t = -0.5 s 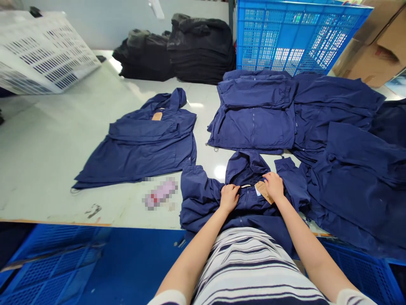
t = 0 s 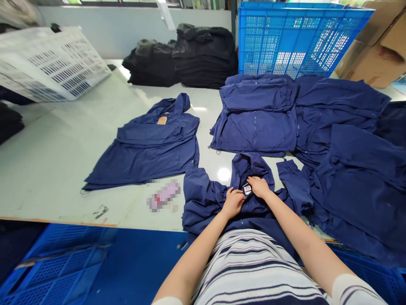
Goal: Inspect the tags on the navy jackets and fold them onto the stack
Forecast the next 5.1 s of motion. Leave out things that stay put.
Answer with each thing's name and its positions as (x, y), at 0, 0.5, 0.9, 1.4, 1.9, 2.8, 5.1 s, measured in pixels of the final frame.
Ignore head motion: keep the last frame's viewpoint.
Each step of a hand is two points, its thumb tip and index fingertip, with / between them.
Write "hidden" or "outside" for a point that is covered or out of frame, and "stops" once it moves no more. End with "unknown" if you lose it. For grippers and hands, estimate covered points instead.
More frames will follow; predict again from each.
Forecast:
navy hooded jacket: (247, 218) (247, 216) (246, 215) (247, 216) (248, 216) (246, 214) (244, 198)
left hand: (242, 200)/(247, 200) (245, 195)/(245, 195) (245, 198)/(244, 199) (244, 195)/(245, 191) (245, 190)/(246, 191) (245, 195)/(246, 195) (230, 168)/(231, 165)
right hand: (252, 184)/(245, 180) (253, 187)/(249, 187) (249, 186)/(249, 190) (249, 188)/(249, 192) (250, 191)/(251, 192) (254, 184)/(253, 183) (259, 146)/(256, 140)

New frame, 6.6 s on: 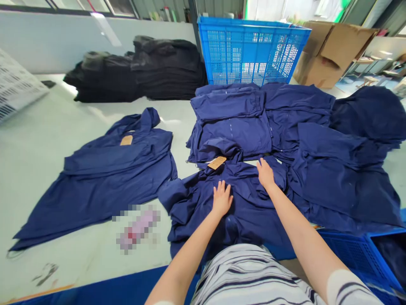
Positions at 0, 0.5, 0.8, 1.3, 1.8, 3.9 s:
navy hooded jacket: (238, 208) (233, 211) (237, 213) (231, 212) (239, 208) (225, 213)
right hand: (259, 170)/(256, 164) (289, 151)/(288, 155) (298, 132)/(292, 136) (235, 194)/(234, 188) (266, 168)/(264, 167) (202, 205)/(199, 201)

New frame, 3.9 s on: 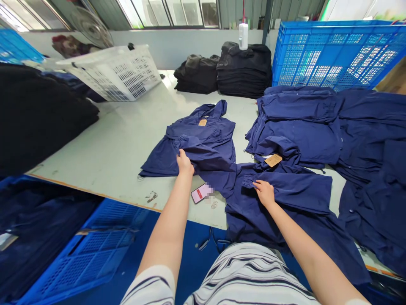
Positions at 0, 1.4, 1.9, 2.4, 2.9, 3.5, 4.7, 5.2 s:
navy hooded jacket: (279, 203) (283, 205) (277, 203) (277, 188) (281, 187) (284, 187) stops
left hand: (179, 149)/(180, 147) (262, 194)/(259, 183) (265, 192)/(263, 181) (267, 171)/(265, 163) (266, 199)/(268, 191) (258, 216)/(261, 205) (267, 224)/(269, 218) (269, 200)/(268, 201)
right hand: (255, 189)/(252, 184) (324, 188)/(323, 186) (297, 200)/(295, 189) (294, 178)/(294, 170) (306, 206)/(301, 196) (309, 226)/(302, 213) (301, 233)/(301, 225) (312, 222)/(312, 220)

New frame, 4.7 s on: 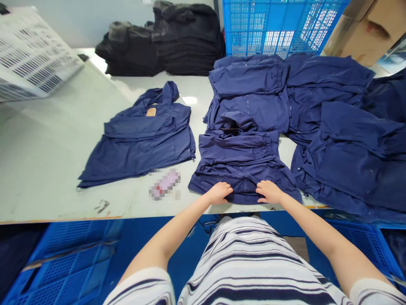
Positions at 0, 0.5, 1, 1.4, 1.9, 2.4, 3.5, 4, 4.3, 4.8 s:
navy hooded jacket: (242, 167) (242, 164) (241, 171) (241, 177) (240, 182) (241, 188) (237, 184) (286, 179) (311, 175) (300, 167)
left hand: (228, 202)/(230, 196) (227, 181)/(227, 181) (233, 190)/(231, 191) (224, 190)/(217, 173) (229, 167)/(224, 157) (215, 162)/(215, 146) (221, 154)/(231, 148) (312, 145)/(325, 143) (373, 125)/(374, 124) (363, 124)/(362, 112)
right hand: (258, 201)/(258, 194) (267, 189)/(267, 187) (263, 179)/(264, 179) (266, 182)/(264, 172) (262, 169)/(261, 160) (259, 161)/(259, 146) (292, 168)/(284, 163) outside outside (389, 128)/(397, 122)

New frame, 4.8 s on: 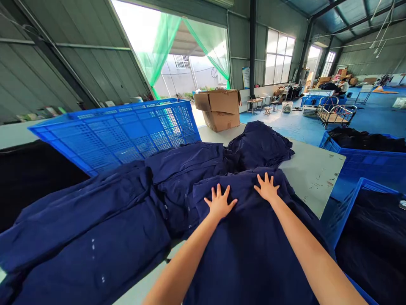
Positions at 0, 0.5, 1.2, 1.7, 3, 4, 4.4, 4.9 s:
navy hooded jacket: (251, 233) (256, 220) (245, 250) (227, 270) stops
left hand: (233, 197)/(228, 185) (239, 197)/(231, 186) (213, 228)/(219, 218) outside outside unknown
right hand: (256, 184)/(258, 174) (252, 185)/(253, 177) (236, 203)/(238, 194) outside/(157, 303) outside outside outside outside

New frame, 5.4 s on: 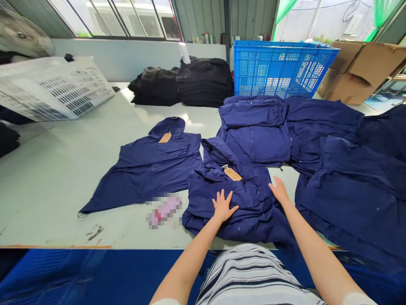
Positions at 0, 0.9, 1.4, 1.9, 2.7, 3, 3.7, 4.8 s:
navy hooded jacket: (235, 203) (261, 205) (254, 204) (259, 203) (257, 211) stops
left hand: (238, 207)/(233, 193) (256, 210)/(252, 195) unknown
right hand: (269, 182)/(273, 176) (288, 189)/(288, 180) (254, 170)/(257, 160) (278, 167)/(279, 164) (249, 199)/(243, 196) (250, 213)/(246, 202) (287, 179)/(282, 175) (271, 203)/(269, 192)

